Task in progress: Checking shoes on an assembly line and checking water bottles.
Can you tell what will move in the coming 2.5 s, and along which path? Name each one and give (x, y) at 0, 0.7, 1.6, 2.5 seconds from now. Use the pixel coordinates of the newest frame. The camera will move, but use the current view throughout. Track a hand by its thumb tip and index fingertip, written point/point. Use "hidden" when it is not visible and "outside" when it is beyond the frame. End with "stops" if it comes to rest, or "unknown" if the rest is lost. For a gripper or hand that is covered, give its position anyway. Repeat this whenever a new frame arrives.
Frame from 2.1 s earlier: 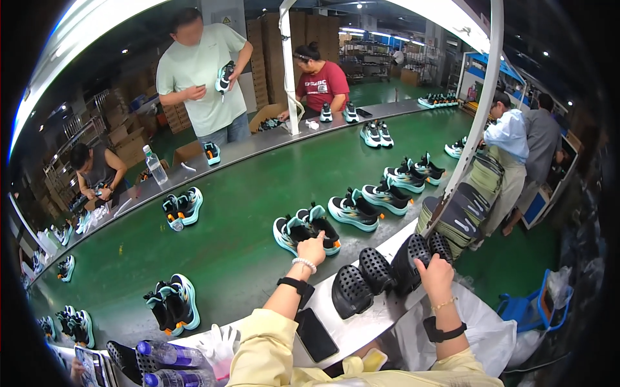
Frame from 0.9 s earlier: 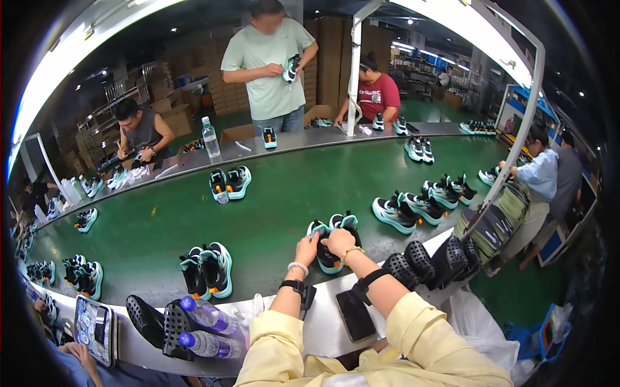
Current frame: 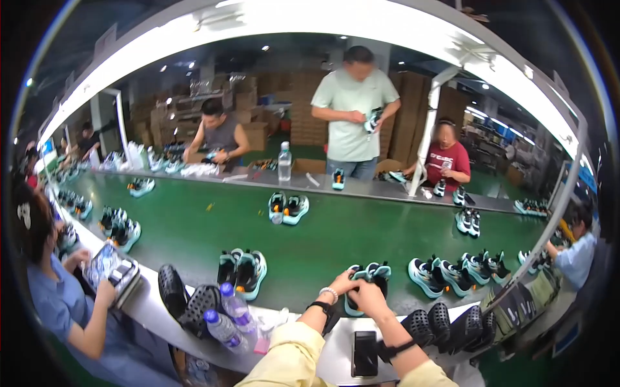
black and mint sneaker: (379, 282) (379, 282) (371, 286) (365, 279)
black perforated shoe insert: (487, 326) (494, 327) (401, 285) hidden
left hand: (362, 282)/(357, 270) (358, 293)/(349, 276) (371, 307)/(369, 293) (359, 305)/(358, 298)
right hand: (352, 293)/(357, 284) (492, 333)/(504, 325) (400, 294)/(413, 292) (365, 281)/(364, 283)

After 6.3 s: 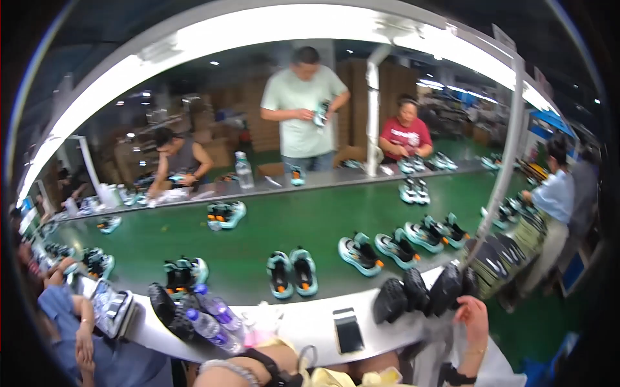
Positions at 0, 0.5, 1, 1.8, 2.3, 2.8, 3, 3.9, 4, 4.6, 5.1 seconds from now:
black and mint sneaker: (280, 274) (280, 274) (280, 274) (270, 271) (268, 259) stops
black and mint sneaker: (303, 271) (303, 271) (303, 271) (293, 274) (283, 264) stops
black and mint sneaker: (360, 254) (360, 254) (360, 254) (360, 254) (360, 254) (338, 260) (331, 264) (329, 258) (321, 258) (322, 270) (305, 267)
black and mint sneaker: (397, 249) (397, 249) (397, 249) (397, 249) (397, 249) (397, 249) (397, 249) (397, 249) (397, 249) (397, 249) (375, 251)
black perforated shoe insert: (447, 287) (447, 287) (447, 287) (447, 287) (443, 287) (393, 255) (345, 265) hidden hidden hidden hidden
left hand: outside outside outside (297, 293)/(287, 281) (341, 267)/(335, 253) (349, 274)/(343, 272) (334, 256)/(324, 246) (322, 256)/(322, 261) (317, 260)/(316, 256) (322, 266)/(313, 249) (377, 273)/(370, 263)
right hand: (471, 300)/(461, 302) (429, 266)/(421, 272) (439, 287)/(432, 290) (451, 280)/(462, 279) (445, 286)/(460, 293) (397, 261)/(415, 265) (348, 262)/(364, 268) (324, 264)/(327, 265) (317, 268)/(320, 269) (465, 283)/(474, 277) (462, 290)/(477, 281)

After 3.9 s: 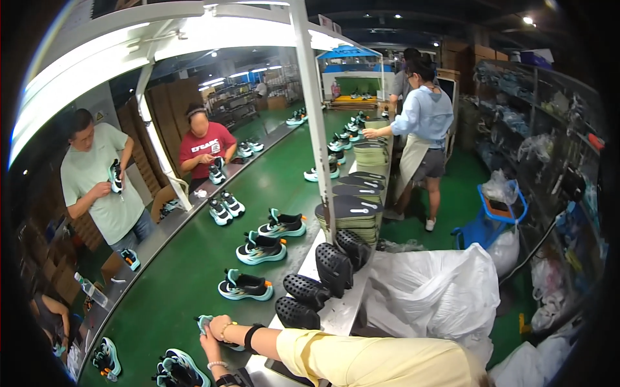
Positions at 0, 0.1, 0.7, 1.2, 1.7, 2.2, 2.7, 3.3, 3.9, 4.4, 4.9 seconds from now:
black and mint sneaker: (209, 327) (204, 333) (215, 339) (202, 352) stops
black and mint sneaker: (245, 286) (245, 286) (245, 286) (233, 296) (225, 327) (213, 334) (214, 329) (207, 355) stops
black perforated shoe insert: (353, 247) (353, 247) (338, 242) (336, 244) (352, 210) (215, 334) hidden hidden hidden hidden hidden
left hand: (203, 328)/(208, 330) (204, 334)/(200, 331) (212, 337)/(191, 330) (257, 305)/(243, 301) (241, 337)/(229, 336) (237, 339)/(229, 339) (243, 337)/(236, 339) (241, 366)/(233, 362) outside outside outside/(301, 385)
right hand: (211, 334)/(214, 333) (209, 345)/(213, 343) (339, 251)/(344, 238) (342, 255)/(349, 237) (348, 229)/(356, 212) (214, 334)/(219, 320) (222, 324)/(221, 319) (176, 379)/(179, 376) outside outside outside

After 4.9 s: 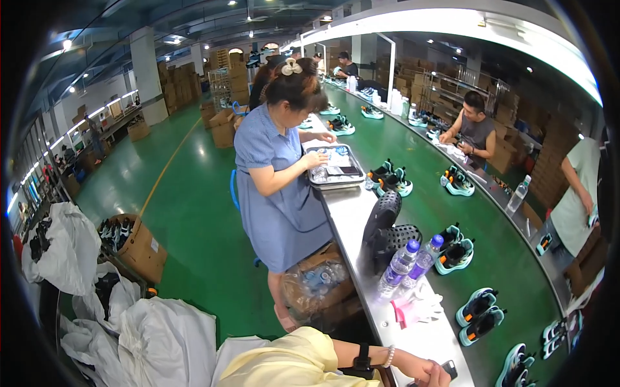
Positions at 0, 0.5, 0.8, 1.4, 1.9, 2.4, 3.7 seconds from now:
black and mint sneaker: (512, 365) (512, 365) (512, 365) (512, 365) (512, 365) (510, 369) (498, 332)
black and mint sneaker: (525, 372) (525, 372) (525, 372) (525, 372) outside outside (499, 349)
left hand: (430, 382)/(432, 386) (460, 340)/(473, 324) (458, 331)/(472, 307) (492, 343)/(509, 324) (506, 380)/(526, 365) outside (326, 312)/(289, 337)
right hand: (432, 368)/(424, 369) outside outside unknown

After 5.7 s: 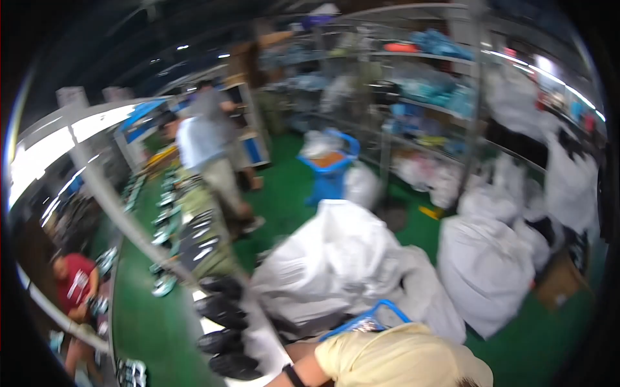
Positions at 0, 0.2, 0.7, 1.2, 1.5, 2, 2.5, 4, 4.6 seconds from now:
black perforated shoe insert: (238, 269) (238, 269) (238, 269) (238, 269) (238, 269) (238, 271) (217, 271) hidden hidden
left hand: (223, 360)/(226, 357) (249, 341)/(252, 338) (245, 319)/(248, 316) outside outside outside outside outside outside
right hand: outside (311, 302)/(317, 299) (367, 253)/(371, 261) (283, 308)/(280, 300) (239, 292)/(236, 276) (239, 270)/(237, 256) (225, 283)/(224, 266) outside (349, 375)/(345, 383)

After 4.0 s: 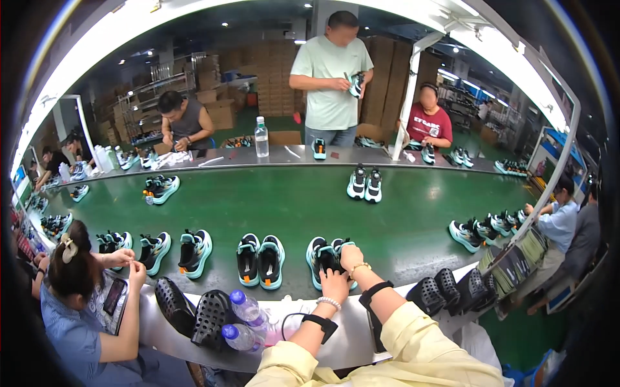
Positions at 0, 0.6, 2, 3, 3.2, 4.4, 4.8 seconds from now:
black and mint sneaker: (345, 259) (321, 261) stops
left hand: (352, 281)/(345, 276) (360, 369)/(359, 365) (313, 385)/outside (308, 386)/(301, 386) (297, 364)/(294, 359) (330, 369)/(319, 368) (344, 381)/(343, 374)
right hand: (344, 253)/(344, 253) (397, 381)/(388, 377) (413, 369)/(408, 372) (409, 337)/(408, 334) (399, 334)/(397, 327) (412, 359)/(409, 352) (372, 382)/(371, 375)

